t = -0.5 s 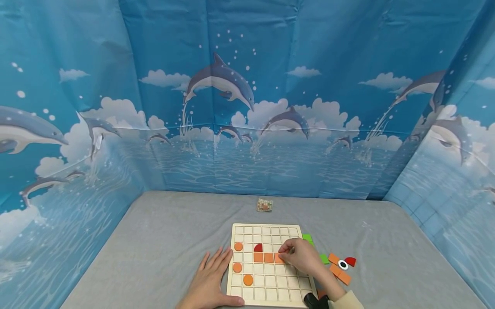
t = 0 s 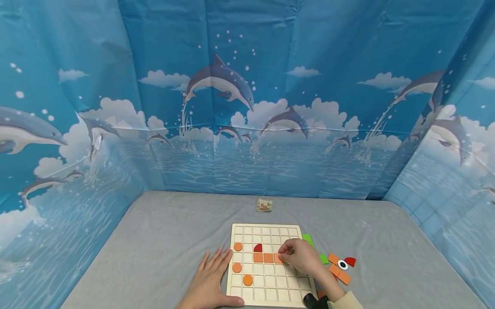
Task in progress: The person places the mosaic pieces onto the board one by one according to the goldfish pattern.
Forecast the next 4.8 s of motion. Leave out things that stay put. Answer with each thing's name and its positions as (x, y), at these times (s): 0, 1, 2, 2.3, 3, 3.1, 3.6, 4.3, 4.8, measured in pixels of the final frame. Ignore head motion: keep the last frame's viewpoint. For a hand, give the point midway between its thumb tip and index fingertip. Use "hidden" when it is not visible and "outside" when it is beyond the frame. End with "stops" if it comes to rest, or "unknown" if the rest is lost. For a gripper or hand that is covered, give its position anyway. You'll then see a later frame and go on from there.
right hand: (285, 256) (286, 258) (301, 255) (318, 256) (340, 263) (342, 263) (345, 265) (348, 267) (349, 268)

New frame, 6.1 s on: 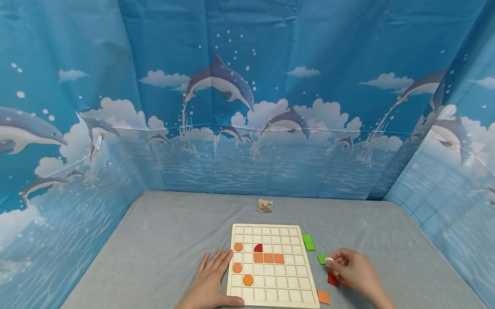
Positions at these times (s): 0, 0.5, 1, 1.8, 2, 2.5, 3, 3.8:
white round eye piece with black dot: (329, 260) (305, 256) (282, 261) (264, 268) (262, 269) stops
right hand: (335, 261) (311, 257) (288, 260) (272, 267) (269, 268) stops

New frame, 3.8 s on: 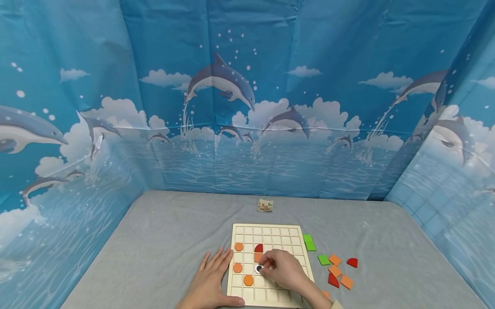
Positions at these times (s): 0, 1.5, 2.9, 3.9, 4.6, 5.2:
orange square tile: (325, 297) (325, 297) (325, 298) (326, 295) (316, 279) (292, 274)
right hand: (267, 270) (314, 279) (333, 299) (333, 294) (324, 280) (297, 272)

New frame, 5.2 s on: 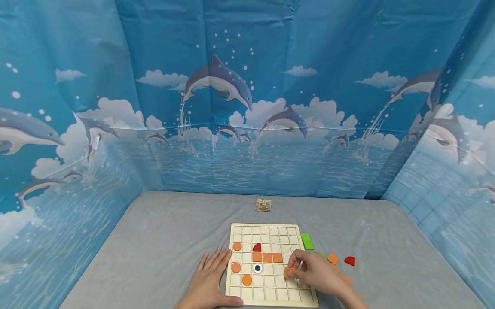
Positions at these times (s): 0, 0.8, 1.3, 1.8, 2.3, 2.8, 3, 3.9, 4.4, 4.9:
orange square tile: (290, 273) (269, 269) stops
right hand: (295, 271) (277, 267) (276, 268) (275, 267) (275, 268) (276, 271) (278, 270) (319, 255) (334, 255) (337, 259)

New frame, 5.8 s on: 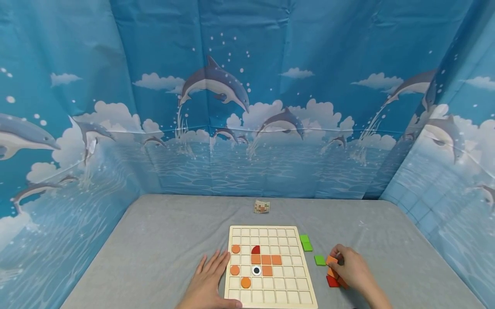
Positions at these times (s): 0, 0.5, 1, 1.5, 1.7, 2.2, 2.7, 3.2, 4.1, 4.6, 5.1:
orange square tile: (331, 260) (330, 261) (325, 259) (314, 255) (307, 255) (290, 262) (279, 270) stops
right hand: (338, 262) (339, 262) (333, 260) (320, 256) (314, 255) (296, 260) (287, 267) (285, 269) stops

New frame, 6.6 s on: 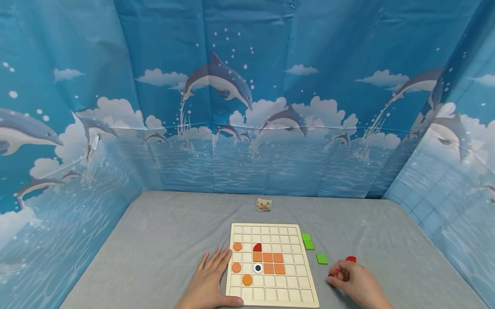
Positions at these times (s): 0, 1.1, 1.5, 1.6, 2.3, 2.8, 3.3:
red quarter-circle tile: hidden (334, 280) (329, 282) (329, 283) (330, 284) (328, 285) (310, 279)
right hand: (336, 279) (336, 284) (334, 286) (334, 287) (338, 287) (335, 287) (315, 277)

